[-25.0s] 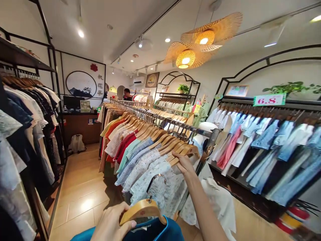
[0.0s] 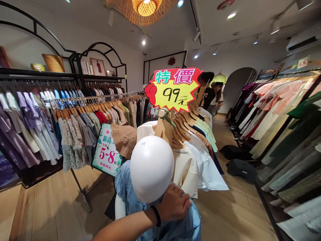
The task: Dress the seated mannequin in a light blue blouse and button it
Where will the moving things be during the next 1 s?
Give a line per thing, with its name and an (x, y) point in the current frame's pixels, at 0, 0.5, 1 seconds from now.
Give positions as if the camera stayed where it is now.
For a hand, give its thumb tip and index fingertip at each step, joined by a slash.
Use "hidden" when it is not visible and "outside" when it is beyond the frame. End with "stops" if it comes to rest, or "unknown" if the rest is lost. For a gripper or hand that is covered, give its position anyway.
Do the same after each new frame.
light blue blouse: (155, 224) outside outside
left hand: (189, 203)/(190, 198) (193, 210)/(194, 210) (188, 209)/(189, 208)

